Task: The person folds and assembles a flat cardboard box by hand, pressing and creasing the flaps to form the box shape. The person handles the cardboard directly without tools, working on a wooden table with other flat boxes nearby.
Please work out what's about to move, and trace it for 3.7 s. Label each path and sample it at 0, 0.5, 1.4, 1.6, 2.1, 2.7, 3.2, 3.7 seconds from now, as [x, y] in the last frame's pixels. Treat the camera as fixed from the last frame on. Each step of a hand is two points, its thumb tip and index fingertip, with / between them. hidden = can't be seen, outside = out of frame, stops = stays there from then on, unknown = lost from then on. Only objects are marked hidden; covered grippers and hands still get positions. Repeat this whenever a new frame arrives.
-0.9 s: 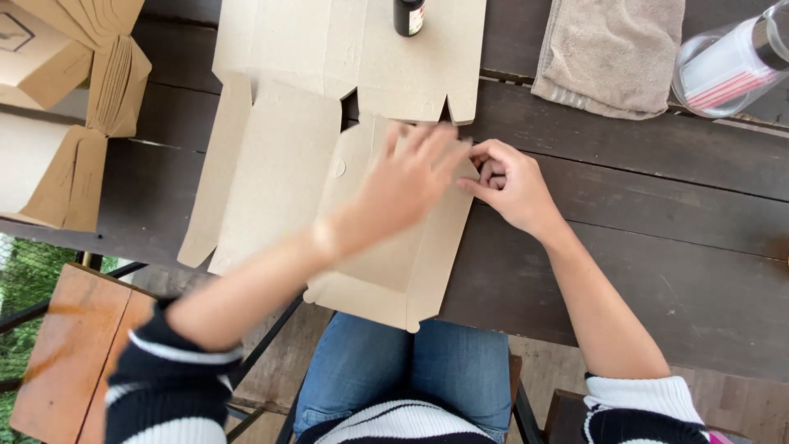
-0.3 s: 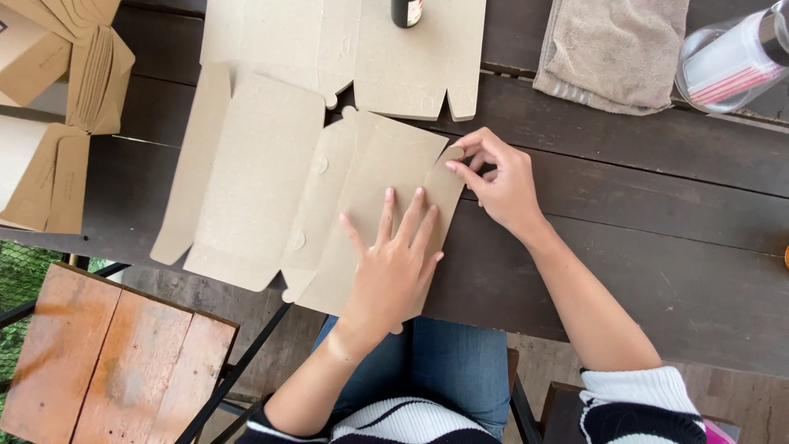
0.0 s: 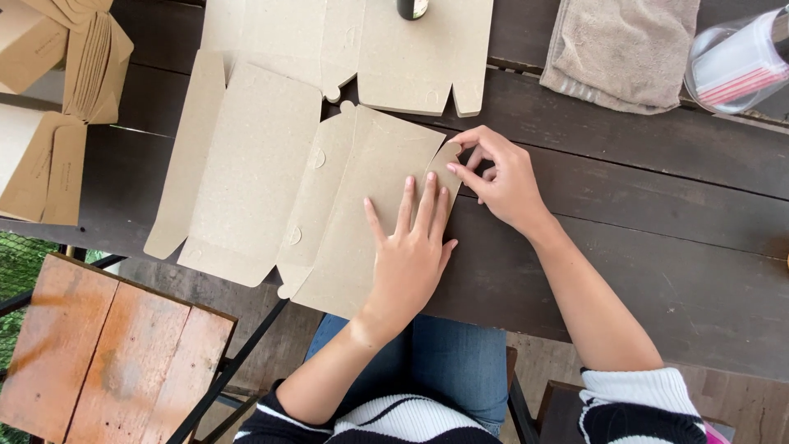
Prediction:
right hand: [453, 166]/[454, 147] [451, 166]/[447, 158] [451, 201]/[449, 199] [452, 203]/[449, 198] [447, 169]/[468, 146] [444, 171]/[470, 146] [433, 169]/[459, 146] [432, 170]/[458, 145]

